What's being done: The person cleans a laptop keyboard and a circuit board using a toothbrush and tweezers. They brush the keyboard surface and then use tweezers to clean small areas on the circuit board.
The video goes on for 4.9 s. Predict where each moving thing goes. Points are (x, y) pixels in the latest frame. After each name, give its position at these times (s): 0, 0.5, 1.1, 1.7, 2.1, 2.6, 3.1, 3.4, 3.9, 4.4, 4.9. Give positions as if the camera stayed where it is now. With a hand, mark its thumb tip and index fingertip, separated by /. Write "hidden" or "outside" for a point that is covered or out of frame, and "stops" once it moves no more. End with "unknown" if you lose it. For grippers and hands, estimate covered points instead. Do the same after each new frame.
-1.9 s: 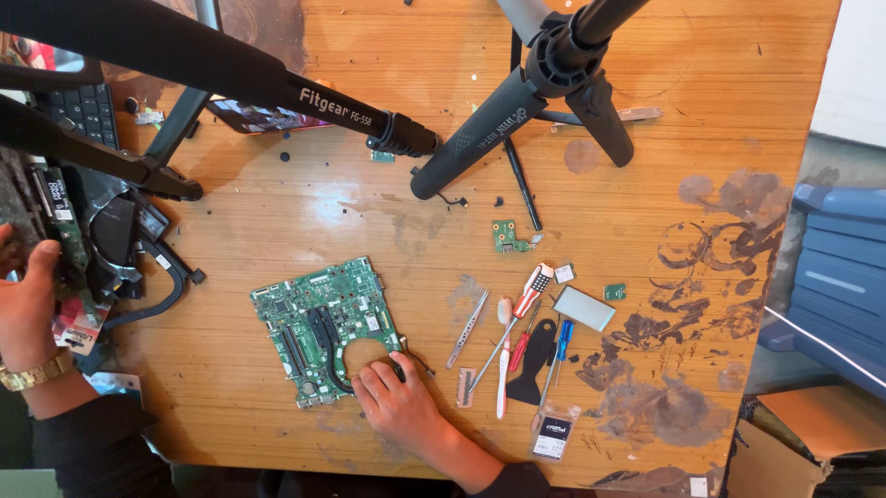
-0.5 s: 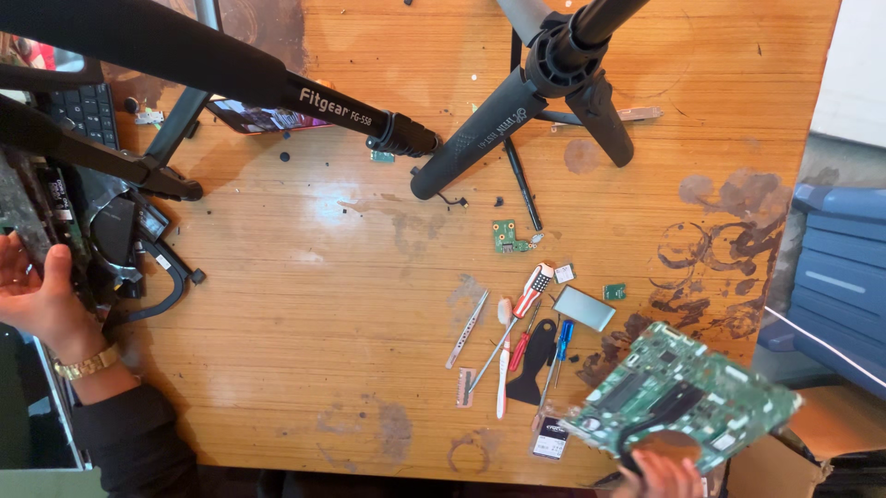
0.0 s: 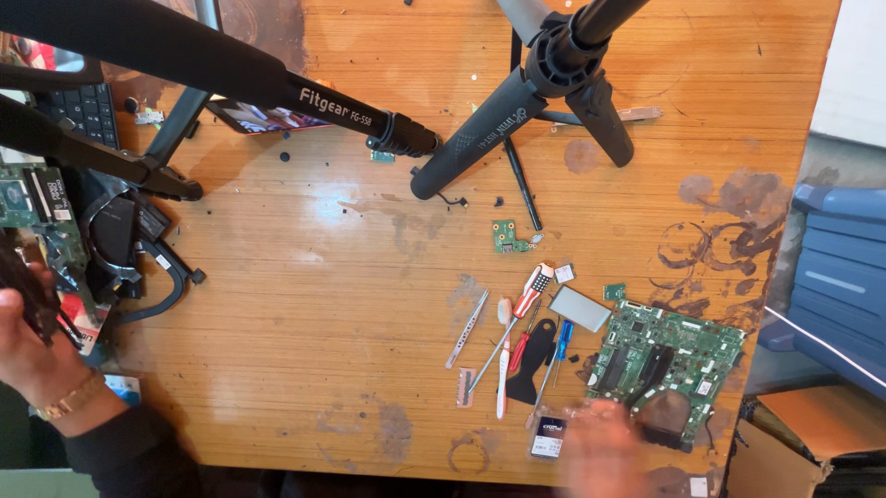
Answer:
long black circuit board: (28, 288) (55, 271) (67, 259) (208, 314) (340, 358) (363, 339) (342, 344) (342, 350) (342, 354) (349, 355) (346, 363)
pink and white toothbrush: (504, 357) (504, 357) (504, 357) (504, 357) (504, 357) (504, 357) (504, 357) (504, 357) (502, 358) (500, 353) (544, 364)
screwdriver with stars-and-stripes handle: (521, 307) (521, 307) (521, 307) (521, 307) (521, 307) (521, 307) (521, 307) (521, 307) (521, 311) (492, 306) (527, 296)
left hand: (16, 300)/(11, 269) (71, 323)/(37, 289) (103, 315)/(64, 297) (35, 221)/(33, 217) (101, 274)/(67, 267) (329, 384)/(313, 337) (296, 374)/(299, 328) (295, 380)/(302, 334) (297, 382)/(302, 336) (307, 384)/(315, 339) (298, 392)/(310, 346)
right hand: (557, 431)/(569, 409) (72, 286)/(91, 218) (78, 282)/(72, 245) (238, 345)/(214, 358) (349, 383)/(325, 374) (346, 383)/(340, 358) (498, 352)/(504, 357) (510, 345)/(530, 361) (486, 368)/(515, 365) (503, 361)/(516, 369) (549, 381)/(562, 382)

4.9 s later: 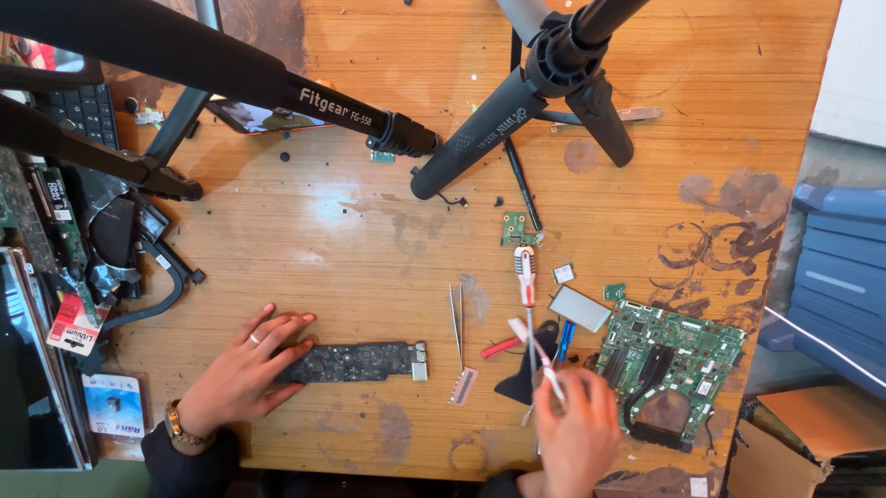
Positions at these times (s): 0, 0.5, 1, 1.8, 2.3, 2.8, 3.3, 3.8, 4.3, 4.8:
pink and white toothbrush: (544, 362) (626, 376) (475, 372) (463, 361) (450, 363) (463, 359) stops
left hand: (298, 391)/(310, 345) (314, 384)/(308, 344) (354, 386)/(351, 342) (382, 427)/(384, 371) (381, 424)/(385, 369) (381, 423)/(385, 369) (382, 422)/(385, 369) (374, 421)/(366, 354) (303, 184)/(256, 135) (299, 183)/(252, 134)
right hand: (550, 379)/(562, 380) (611, 386)/(626, 385) (495, 376)/(482, 354) (435, 367)/(440, 353) (438, 364)/(435, 358) (441, 372)/(437, 367) (454, 370)/(445, 362) (434, 370)/(439, 356) stops

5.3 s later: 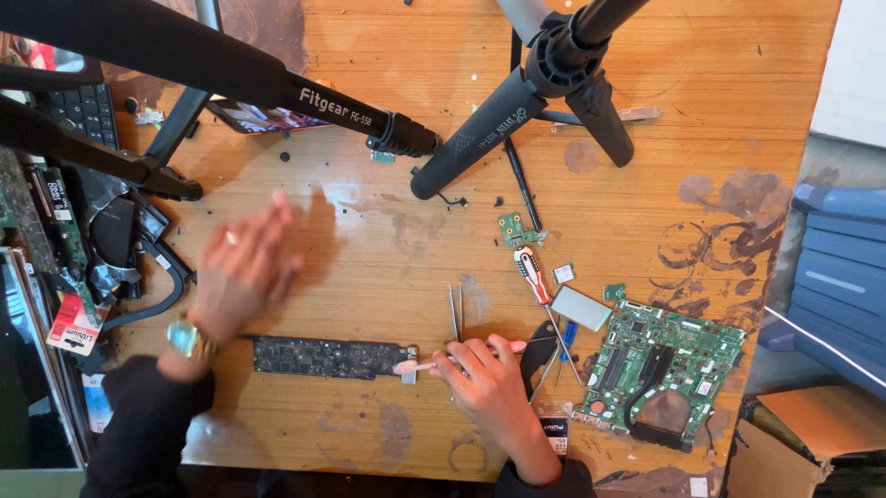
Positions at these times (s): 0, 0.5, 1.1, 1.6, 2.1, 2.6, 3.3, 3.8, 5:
pink and white toothbrush: (458, 358) (469, 354) (468, 349) (457, 355) (441, 357) (444, 361) (441, 370) (441, 367) (442, 356)
left hand: (302, 256)/(287, 207) (344, 387)/(340, 362) (366, 386)/(366, 359) (366, 384)/(365, 360) (365, 385)/(366, 361) (365, 384)/(365, 361) (365, 384)/(366, 360) (365, 382)/(366, 355) (364, 383)/(371, 360)
right hand: (433, 369)/(440, 353) (444, 359)/(452, 344) (437, 358)/(446, 349) (425, 368)/(434, 356) (416, 363)/(425, 352) (420, 364)/(429, 354) (420, 375)/(427, 368) (415, 377)/(422, 368) (416, 365)/(426, 355)

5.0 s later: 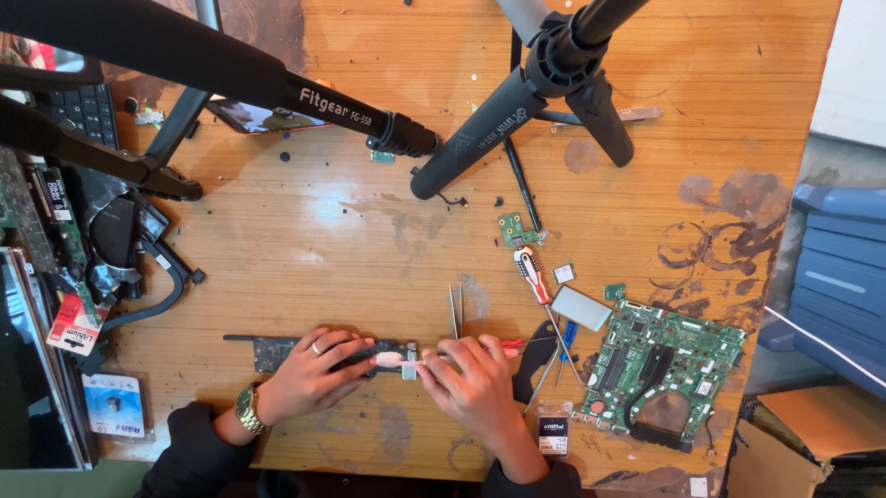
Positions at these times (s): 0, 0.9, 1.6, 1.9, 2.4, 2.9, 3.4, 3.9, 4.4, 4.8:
left hand: (366, 383)/(373, 361) (361, 384)/(378, 368) (368, 377)/(366, 345) (367, 379)/(366, 345) (367, 381)/(364, 344) (366, 380)/(362, 336) (363, 374)/(357, 333) stops
right hand: (418, 366)/(428, 355) (433, 350)/(441, 342) (413, 369)/(421, 358) (411, 373)/(419, 362) (407, 370)/(415, 355) (411, 371)/(417, 358) (417, 375)/(424, 367) (415, 362)/(424, 354) (400, 360)/(410, 348) (395, 357)/(405, 350)

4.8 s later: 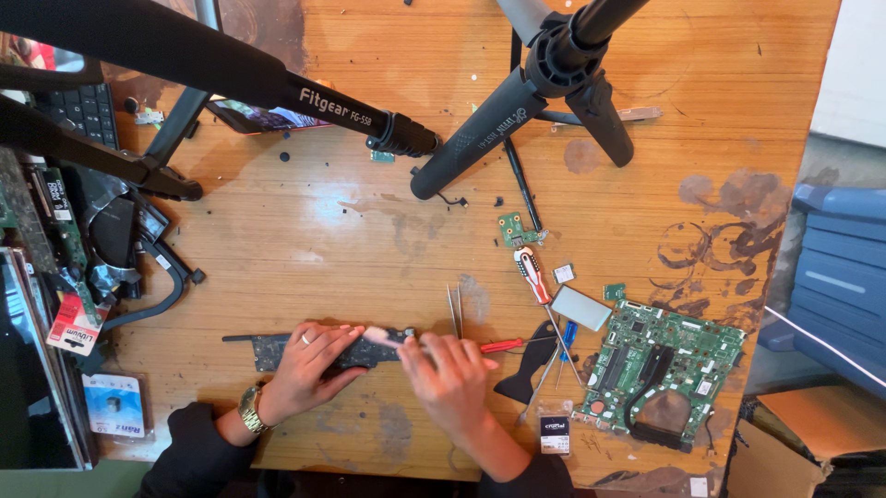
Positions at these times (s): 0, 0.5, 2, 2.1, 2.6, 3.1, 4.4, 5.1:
pink and white toothbrush: (429, 350) (435, 356) (404, 360) (411, 353) (400, 364) (411, 372) (461, 355) (467, 365)
left hand: (363, 374)/(356, 329) (364, 374)/(357, 329) (337, 371)/(327, 324) stops
right hand: (395, 357)/(405, 349) (398, 360)/(409, 352) (379, 355)/(390, 343) (380, 356)/(388, 344) (372, 368)/(382, 354) (390, 367)/(401, 361) (429, 359)/(440, 351) (433, 370)/(443, 365)

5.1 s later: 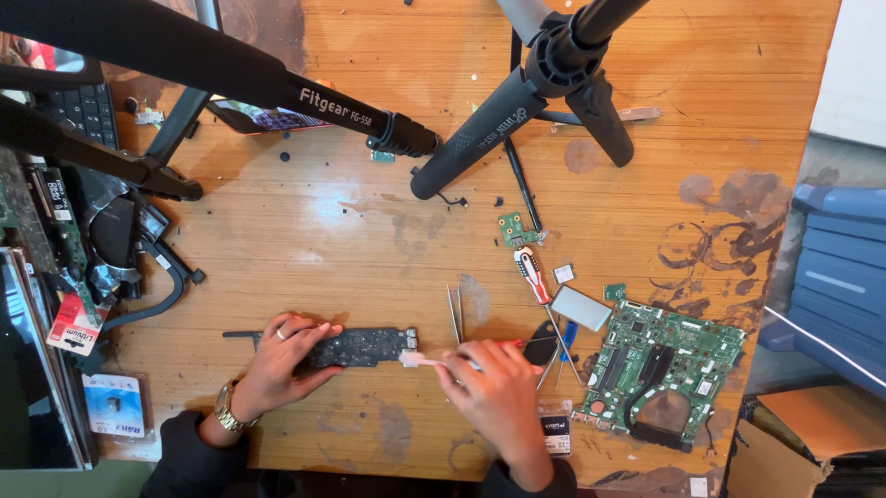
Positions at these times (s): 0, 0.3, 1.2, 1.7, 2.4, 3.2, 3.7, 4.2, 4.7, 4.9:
pink and white toothbrush: (468, 365) (461, 362) (471, 357) (434, 353) (406, 367) (389, 359) (381, 356) (375, 356) (367, 354) (349, 375)
right hand: (434, 370)/(444, 364) (433, 366)/(441, 357) (449, 356)/(460, 340) (422, 362)/(419, 342) (395, 371)/(392, 355) (374, 375)/(369, 353) (365, 380)/(363, 362) (355, 376)/(352, 354) (349, 375)/(345, 351) (343, 386)/(341, 370)

